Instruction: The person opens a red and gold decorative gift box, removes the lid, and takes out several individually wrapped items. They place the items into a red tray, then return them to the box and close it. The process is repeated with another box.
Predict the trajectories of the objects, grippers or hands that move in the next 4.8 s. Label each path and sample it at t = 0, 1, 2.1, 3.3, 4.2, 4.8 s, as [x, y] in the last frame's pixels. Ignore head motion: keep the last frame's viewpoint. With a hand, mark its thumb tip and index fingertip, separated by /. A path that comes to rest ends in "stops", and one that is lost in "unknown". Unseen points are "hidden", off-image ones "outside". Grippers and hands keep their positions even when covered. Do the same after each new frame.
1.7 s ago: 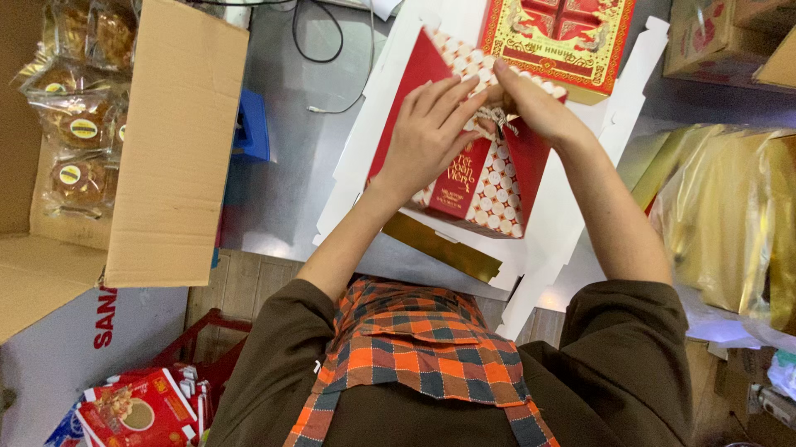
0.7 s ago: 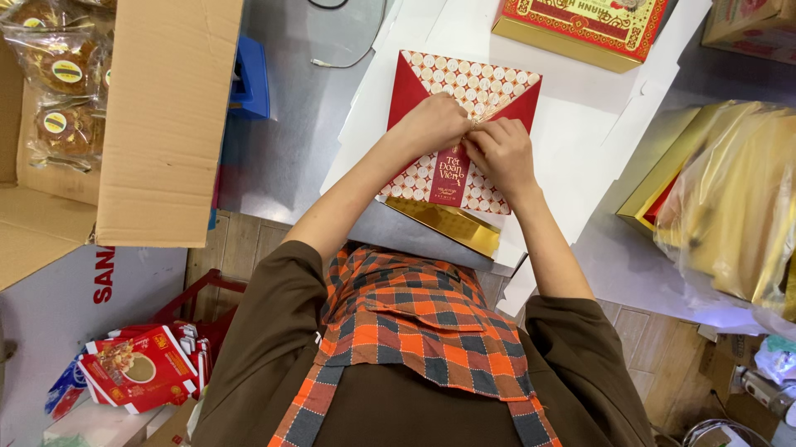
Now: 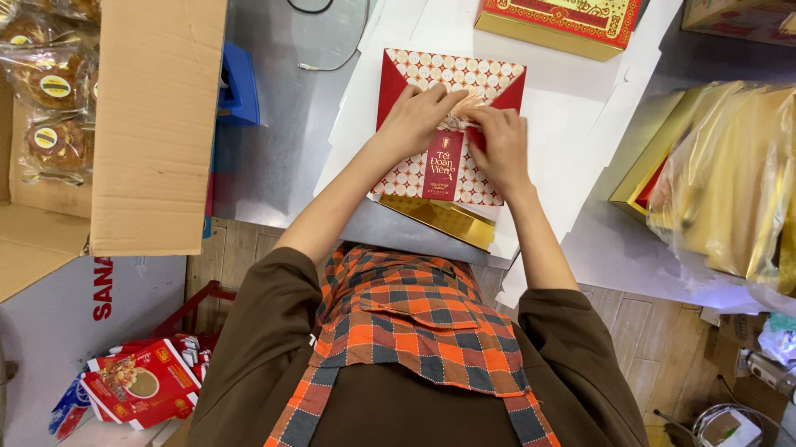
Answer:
left hand: [437, 124]/[463, 93] [356, 99]/[327, 68] [416, 141]/[414, 114] [382, 170]/[397, 121] [363, 171]/[411, 106] [387, 136]/[423, 136]
right hand: [469, 137]/[468, 115] [553, 133]/[573, 114] [474, 141]/[483, 122] [504, 175]/[504, 147] [529, 194]/[501, 140] [538, 167]/[496, 167]

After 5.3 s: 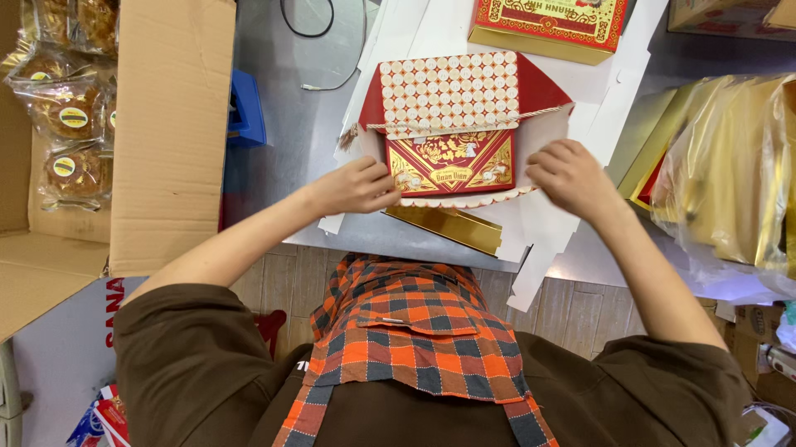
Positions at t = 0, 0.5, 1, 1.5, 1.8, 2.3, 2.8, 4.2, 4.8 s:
red and white patterned fold-out gift box with cord: [454, 132] [455, 131] [454, 134] [454, 129] [458, 113] [460, 116] [469, 112] [458, 120] [455, 123]
left hand: [393, 192]/[391, 188] [444, 125]/[461, 68] [436, 121]/[454, 90] [441, 49]/[462, 35] [421, 59]/[438, 52] [438, 159]/[452, 123] [410, 148]/[408, 139] [434, 79]/[410, 29] [392, 61]/[400, 30]
right hand: [535, 173]/[528, 168] [442, 212]/[447, 203] [436, 221]/[442, 212] [443, 225]/[443, 217] [509, 191]/[494, 187] [525, 112]/[520, 109] [462, 147]/[450, 72] [433, 53]/[432, 41] [427, 67]/[409, 70]

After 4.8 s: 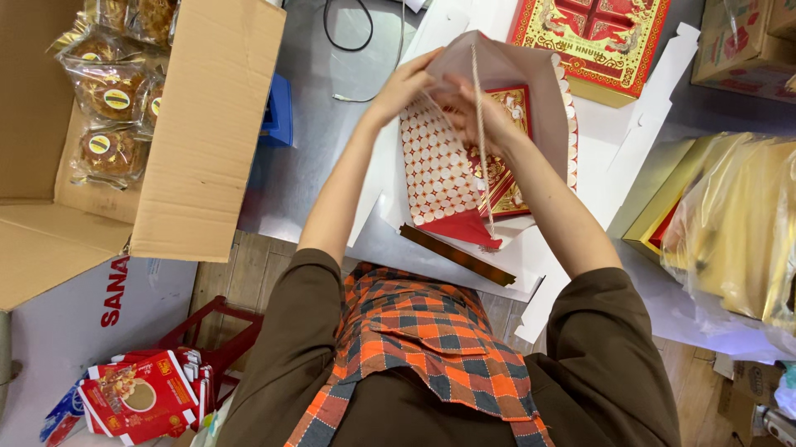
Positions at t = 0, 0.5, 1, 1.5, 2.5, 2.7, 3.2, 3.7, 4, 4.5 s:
red and white patterned fold-out gift box with cord: [483, 143] [481, 147] [483, 147] [480, 150] [485, 161] [488, 166] [496, 154] stops
square red and gold floral lid: [495, 155] [495, 155] [495, 155] [468, 158] [479, 165] [482, 167] [479, 162] [482, 167] stops
left hand: [429, 76]/[440, 47] [420, 72]/[392, 43] [457, 235]/[454, 200] [428, 246]/[413, 236] [435, 243]/[422, 230] [441, 247]/[426, 222] [472, 190]/[435, 175] [455, 121]/[454, 99] [453, 118]/[451, 100] [503, 99]/[458, 103]
right hand: [463, 86]/[443, 87] [416, 181]/[404, 136] [444, 183]/[426, 165] [479, 125]/[476, 100] [435, 135]/[454, 102] [438, 135]/[457, 101] [499, 134]/[524, 100] [501, 135]/[526, 110] [495, 136]/[524, 103] [496, 119]/[519, 106]

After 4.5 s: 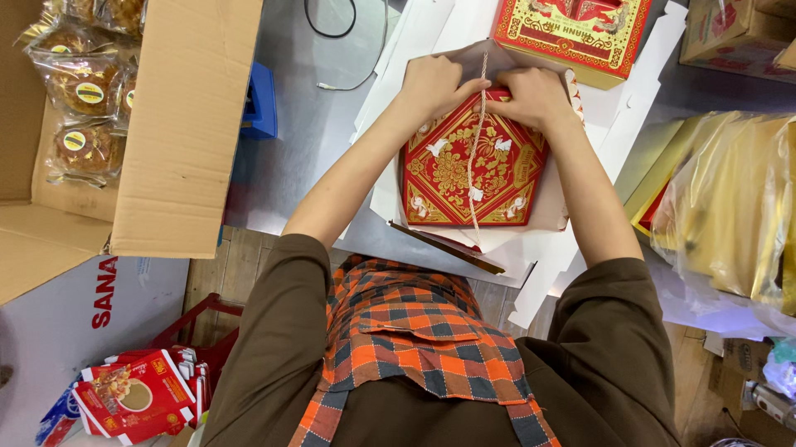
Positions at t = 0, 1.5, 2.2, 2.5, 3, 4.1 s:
red and white patterned fold-out gift box with cord: [485, 149] [491, 152] [486, 150] [490, 153] [486, 149] [495, 129]
square red and gold floral lid: [474, 158] [475, 156] [472, 155] [476, 158] [470, 154] [494, 138]
left hand: [488, 86]/[442, 91] [465, 103]/[451, 96] [419, 209]/[439, 213] [411, 206]/[431, 208] [415, 209]/[433, 211] [419, 187]/[469, 211]
right hand: [482, 107]/[504, 93] [498, 179]/[538, 160] [499, 173]/[537, 149] [503, 172]/[540, 147] [501, 163]/[540, 135] [526, 128]/[568, 90]

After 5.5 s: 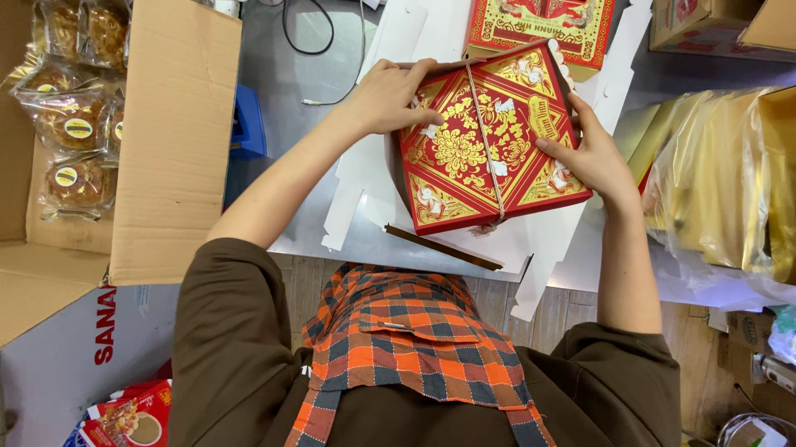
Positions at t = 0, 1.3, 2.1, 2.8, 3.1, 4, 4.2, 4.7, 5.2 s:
red and white patterned fold-out gift box with cord: [466, 149] [474, 158] [477, 152] [491, 151] [486, 150] [398, 142] stops
square red and gold floral lid: [490, 137] [508, 147] [531, 140] [671, 119] [747, 117] [563, 145] stops
small red mooncake box with gold emblem: hidden hidden hidden [526, 166] [526, 166] [526, 166] [433, 124] stops
left hand: [440, 124]/[429, 65] [566, 48]/[559, 33] [553, 51]/[535, 47] [549, 63]/[552, 11] [445, 52]/[454, 43] [410, 124]/[414, 118] [429, 127]/[438, 100] [425, 135]/[430, 101] [421, 136]/[430, 107]
right hand: [538, 143]/[567, 96] [579, 136]/[588, 98] [604, 123]/[608, 90] [771, 111]/outside [766, 133]/outside [472, 116]/[474, 94] [458, 128]/[453, 109] [465, 130]/[463, 108] [469, 132]/[469, 105]

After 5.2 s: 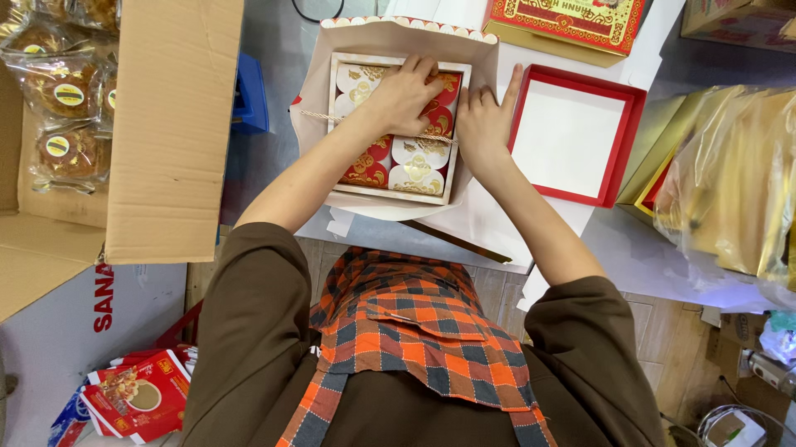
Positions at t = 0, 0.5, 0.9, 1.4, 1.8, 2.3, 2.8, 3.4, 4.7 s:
small red mooncake box with gold emblem: [433, 104] [428, 107] [427, 110] [424, 110] [419, 108] [427, 111] [422, 105] [420, 102] [531, 193]
left hand: [421, 119]/[432, 88] [433, 109]/[429, 84] [430, 102]/[431, 84] [430, 128]/[448, 97] [430, 138]/[446, 103] [421, 135]/[435, 78] [407, 105]/[391, 89] [400, 110]/[392, 108] [493, 244]/[509, 207]
right hand: [472, 117]/[474, 88] [461, 141]/[466, 128] [460, 123]/[453, 94] [461, 117]/[458, 103] [464, 121]/[457, 97] [466, 125]/[463, 111] [458, 113]/[459, 111] [456, 111]/[460, 106] [519, 241]/[538, 250]

